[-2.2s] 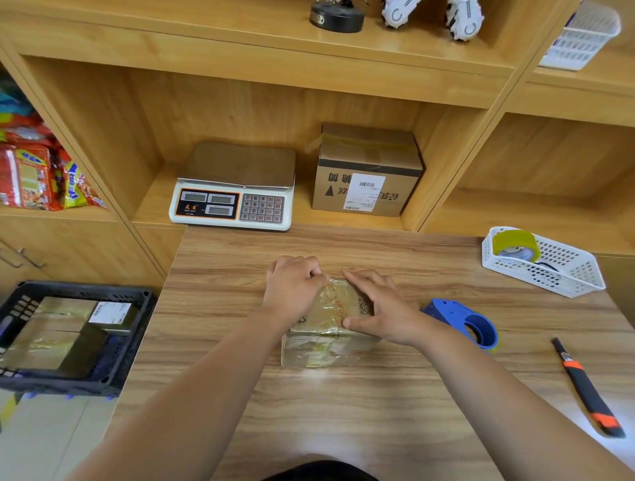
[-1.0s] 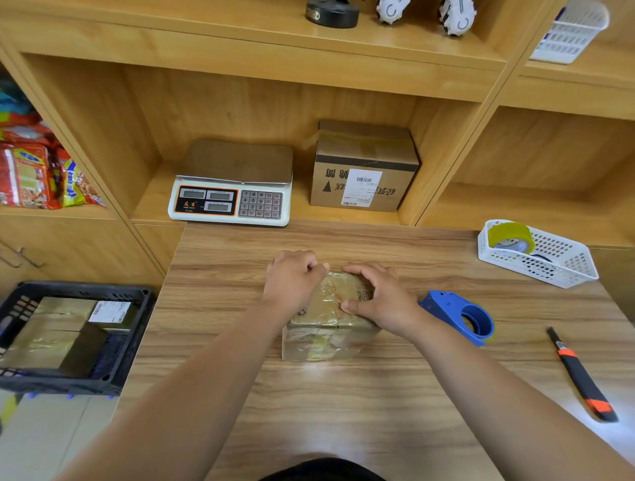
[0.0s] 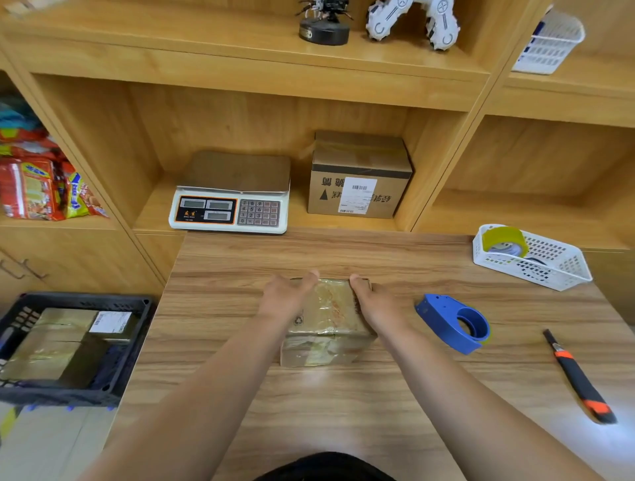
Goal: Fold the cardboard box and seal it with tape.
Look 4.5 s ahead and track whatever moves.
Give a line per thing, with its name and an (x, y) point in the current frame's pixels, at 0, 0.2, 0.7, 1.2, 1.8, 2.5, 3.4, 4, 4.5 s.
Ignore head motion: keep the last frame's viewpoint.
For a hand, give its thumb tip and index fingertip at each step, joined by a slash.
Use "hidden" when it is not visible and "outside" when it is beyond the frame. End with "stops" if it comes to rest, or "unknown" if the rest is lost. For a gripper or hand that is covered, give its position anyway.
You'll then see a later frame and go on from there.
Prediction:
small taped cardboard box: (325, 321) (331, 302) (321, 320) stops
left hand: (316, 268)/(287, 285) (323, 262)/(294, 256) (324, 361)/(299, 309) (313, 359)/(290, 306) (309, 356)/(288, 303) (314, 347)/(318, 278) (321, 334)/(313, 274) stops
right hand: (351, 273)/(353, 291) (357, 266)/(356, 275) (323, 360)/(347, 326) (323, 340)/(350, 315) (313, 327)/(347, 268) (317, 302)/(338, 267) (311, 285)/(327, 273) (317, 308)/(332, 265) (324, 287)/(330, 275)

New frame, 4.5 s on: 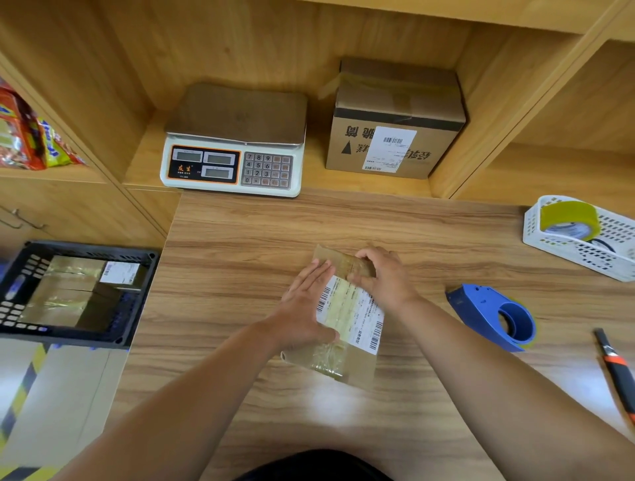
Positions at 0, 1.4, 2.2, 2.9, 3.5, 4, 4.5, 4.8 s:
small taped cardboard box: (336, 316) (320, 310) (330, 309) (337, 317) (331, 331) (330, 325) (326, 321) (326, 321)
left hand: (339, 335)/(332, 262) (268, 290)/(267, 306) (264, 298)/(270, 282) (273, 298)/(278, 294) (301, 328)/(266, 309) (328, 315)/(260, 281) (307, 298)/(262, 294) (312, 302)/(275, 301)
right hand: (344, 275)/(352, 260) (380, 293)/(365, 312) (388, 307)/(376, 304) (416, 294)/(394, 311) (380, 345)/(388, 329) (345, 310)/(388, 306) (340, 305)/(384, 306) (342, 303)/(384, 304)

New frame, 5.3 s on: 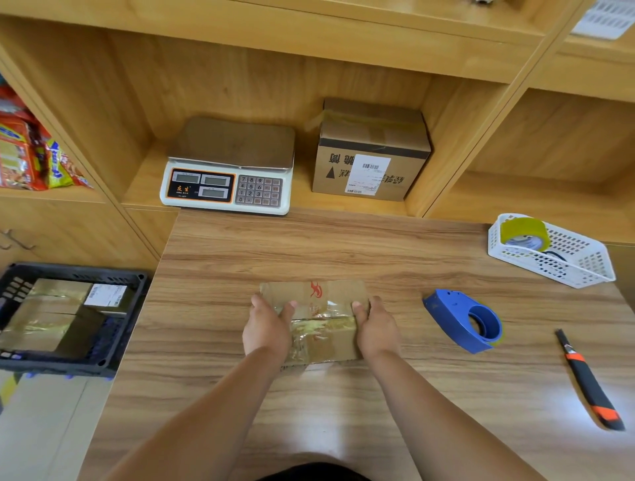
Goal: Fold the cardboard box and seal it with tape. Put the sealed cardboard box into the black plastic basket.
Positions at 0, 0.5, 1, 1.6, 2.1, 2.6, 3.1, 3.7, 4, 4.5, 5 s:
small taped cardboard box: (316, 322) (316, 324) (317, 326) (318, 326) (324, 335) (264, 383) outside outside outside outside outside
left hand: (288, 300)/(263, 304) (284, 321)/(271, 331) (265, 320)/(266, 322) (296, 343)/(280, 330) (273, 346)/(277, 337) (212, 416)/(199, 400) outside outside outside outside outside
right hand: (358, 299)/(366, 306) (350, 315)/(361, 333) (365, 314)/(354, 322) (369, 317)/(359, 329) (367, 339)/(360, 330) (308, 369)/(311, 360) (134, 443)/(134, 425) outside outside outside outside

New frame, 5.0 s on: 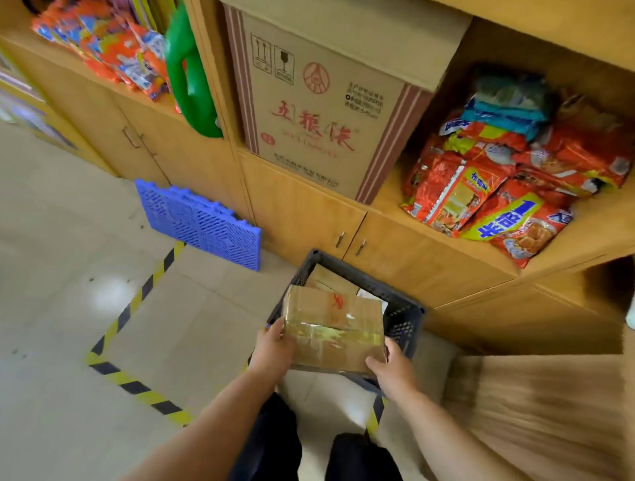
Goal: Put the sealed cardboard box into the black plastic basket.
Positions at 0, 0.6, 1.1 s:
small taped cardboard box: (333, 330) (334, 298) (331, 288)
left hand: (287, 338)/(298, 326) (306, 297)/(304, 285) (308, 284)/(307, 270)
right hand: (366, 356)/(381, 335) (349, 321)/(365, 314) (341, 306)/(356, 300)

